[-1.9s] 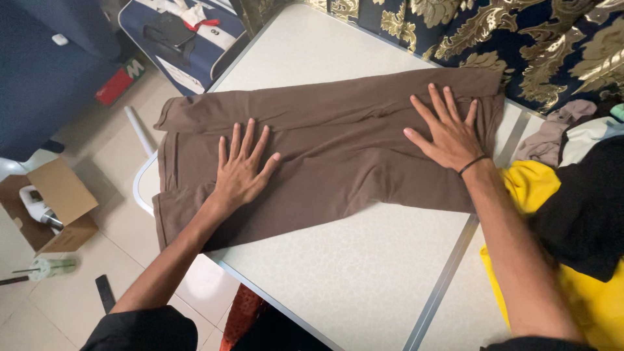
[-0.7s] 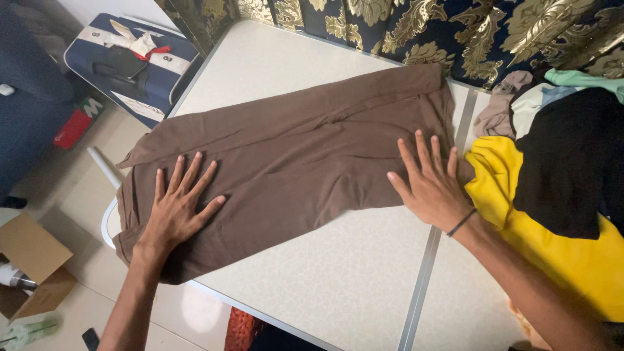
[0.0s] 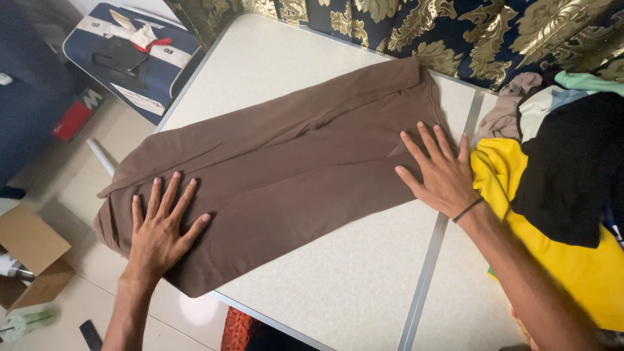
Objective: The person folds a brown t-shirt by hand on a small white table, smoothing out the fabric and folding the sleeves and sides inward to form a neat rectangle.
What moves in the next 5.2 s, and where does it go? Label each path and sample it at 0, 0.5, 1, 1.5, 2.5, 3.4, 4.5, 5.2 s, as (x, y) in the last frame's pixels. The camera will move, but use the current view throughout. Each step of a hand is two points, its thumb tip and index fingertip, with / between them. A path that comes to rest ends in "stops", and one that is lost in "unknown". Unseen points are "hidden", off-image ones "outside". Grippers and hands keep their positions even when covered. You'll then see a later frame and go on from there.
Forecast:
brown t-shirt: (285, 170) (282, 170) (288, 160) (291, 159) (287, 163) (284, 164) (294, 164) (285, 171)
left hand: (207, 218)/(193, 180) (214, 214)/(196, 177) (286, 168)/(278, 128) (244, 188)/(233, 148) (208, 214)/(197, 177) (179, 223)/(162, 188) (149, 269)/(162, 260) (128, 294)/(126, 260)
right hand: (399, 169)/(404, 132) (388, 146)/(394, 116) (362, 121)/(370, 87) (429, 121)/(435, 92) (486, 155)/(490, 133) (487, 154)/(489, 128) (457, 182)/(450, 155) (470, 156)/(466, 153)

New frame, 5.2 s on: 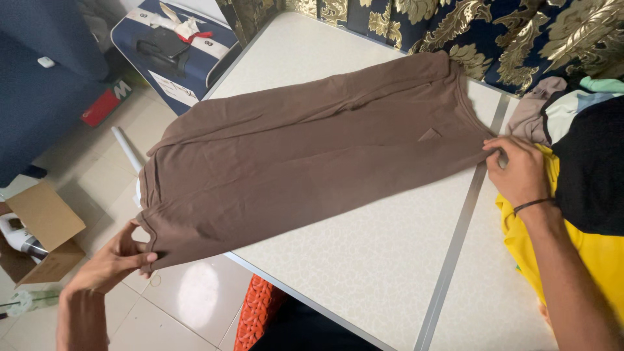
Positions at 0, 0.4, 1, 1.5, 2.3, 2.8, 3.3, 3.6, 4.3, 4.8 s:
brown t-shirt: (315, 152) (309, 159) (319, 153) (324, 152) (329, 148) (324, 154) (322, 154) (336, 144) (350, 142) (352, 142)
left hand: (149, 259)/(149, 228) (130, 284)/(143, 266) (130, 244)/(133, 231) (163, 141)/(167, 145) (156, 135)/(169, 135) (161, 139)/(164, 134) (173, 106)/(158, 85) (262, 74)/(251, 55) (257, 93)/(248, 86) (255, 87)/(251, 81)
right hand: (495, 151)/(491, 148) (501, 147)/(497, 146) (461, 149)/(460, 131) (382, 129)/(388, 101) (204, 265)/(179, 227) (199, 258)/(179, 231) (181, 242)/(164, 210) (280, 204)/(277, 193) (315, 199)/(312, 190) (301, 153)/(307, 143)

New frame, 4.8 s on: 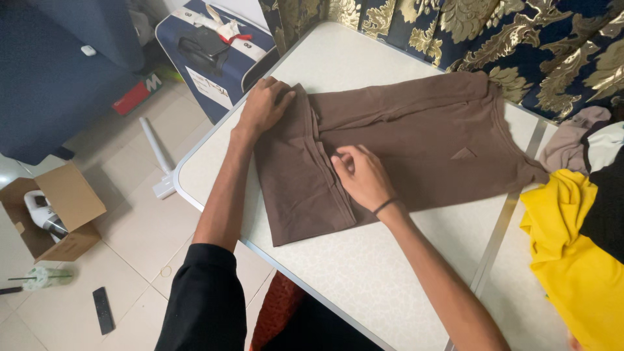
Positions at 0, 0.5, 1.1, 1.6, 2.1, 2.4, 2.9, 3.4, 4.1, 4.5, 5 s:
left hand: (293, 94)/(288, 88) (292, 100)/(292, 92) (288, 92)/(285, 82) (289, 97)/(281, 96) (308, 117)/(301, 106) (309, 116)/(312, 93) (307, 122)/(321, 111) (306, 119)/(318, 115) (320, 120)/(332, 102) (321, 117)/(327, 91) (322, 122)/(326, 94)
right hand: (334, 159)/(339, 150) (303, 116)/(313, 108) (308, 115)/(316, 104) (316, 121)/(325, 109) (316, 153)/(325, 156) (324, 148)/(329, 147) (316, 164)/(324, 147) (326, 162)/(328, 144) (323, 192)/(336, 146) (336, 209)/(352, 160) (350, 207)/(356, 168)

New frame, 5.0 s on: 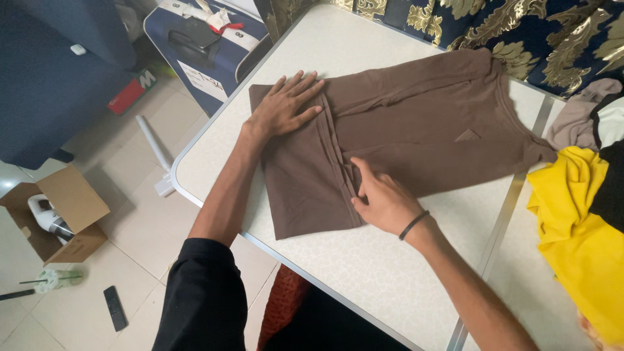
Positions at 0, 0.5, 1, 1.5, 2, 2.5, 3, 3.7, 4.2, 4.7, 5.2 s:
left hand: (318, 111)/(322, 81) (331, 151)/(336, 143) (335, 175)/(335, 165) (328, 171)/(335, 151) (329, 167)/(345, 161) (337, 164)/(345, 161) (339, 160)/(345, 158) (310, 104)/(307, 75) (304, 106)/(311, 81) (295, 89)/(287, 72) (293, 78)/(292, 72)
right hand: (351, 197)/(356, 157) (341, 216)/(351, 182) (346, 199)/(358, 180) (348, 216)/(360, 175) (344, 210)/(352, 196) (335, 195)/(347, 178) (339, 200)/(348, 192) (306, 223)/(303, 186) (275, 193)/(283, 152) (289, 175)/(299, 145) (310, 83)/(318, 73)

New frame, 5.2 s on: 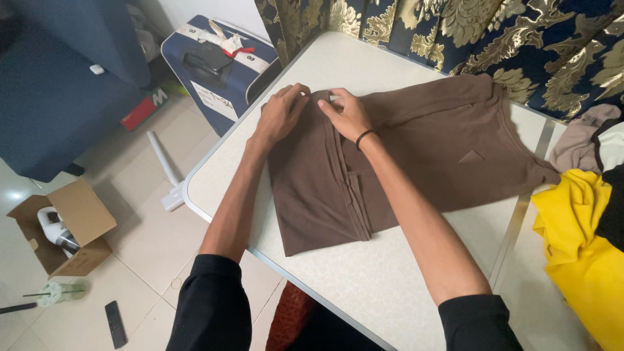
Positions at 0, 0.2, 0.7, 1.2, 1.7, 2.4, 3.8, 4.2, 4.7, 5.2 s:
brown t-shirt: (397, 157) (393, 156) (393, 159) (391, 162) (381, 161) stops
left hand: (306, 99)/(306, 93) (298, 100)/(291, 97) (324, 124)/(318, 99) (327, 131)/(325, 101) (317, 129)/(315, 99) (309, 131)/(304, 100) (336, 161)/(316, 125) (319, 153)/(308, 125) (339, 233)/(340, 220) (339, 222)/(337, 220)
right hand: (322, 104)/(329, 95) (320, 96)/(326, 95) (345, 118)/(347, 99) (423, 105)/(432, 86) (441, 109)/(450, 92) (455, 98)/(460, 82) (394, 153)/(397, 127) (427, 152)/(436, 128) (342, 191)/(338, 185) (338, 192)/(330, 184)

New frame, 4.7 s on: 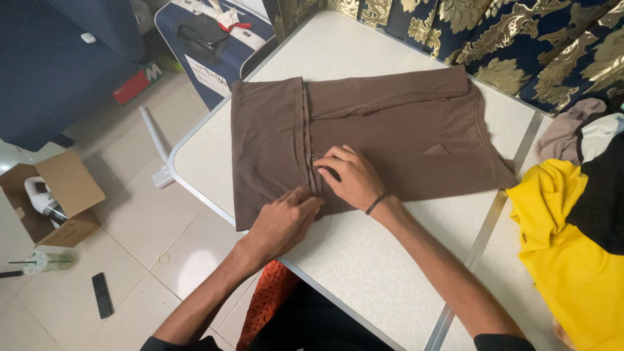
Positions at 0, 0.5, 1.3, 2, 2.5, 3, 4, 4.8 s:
brown t-shirt: (362, 142) (360, 141) (361, 142) (361, 139) (361, 139) (362, 138) (362, 136) (380, 133)
left hand: (315, 213)/(318, 200) (316, 202)/(314, 200) (317, 204)/(314, 201) (309, 222)/(306, 207) (307, 219)/(303, 210) (283, 165)/(290, 143) (238, 83)/(228, 73) (275, 29)/(278, 21)
right hand: (321, 171)/(318, 165) (319, 172)/(311, 164) (309, 157)/(311, 155) (302, 179)/(317, 180) (314, 173)/(320, 156) (295, 189)/(304, 154) (263, 236)/(264, 191) (285, 209)/(284, 195)

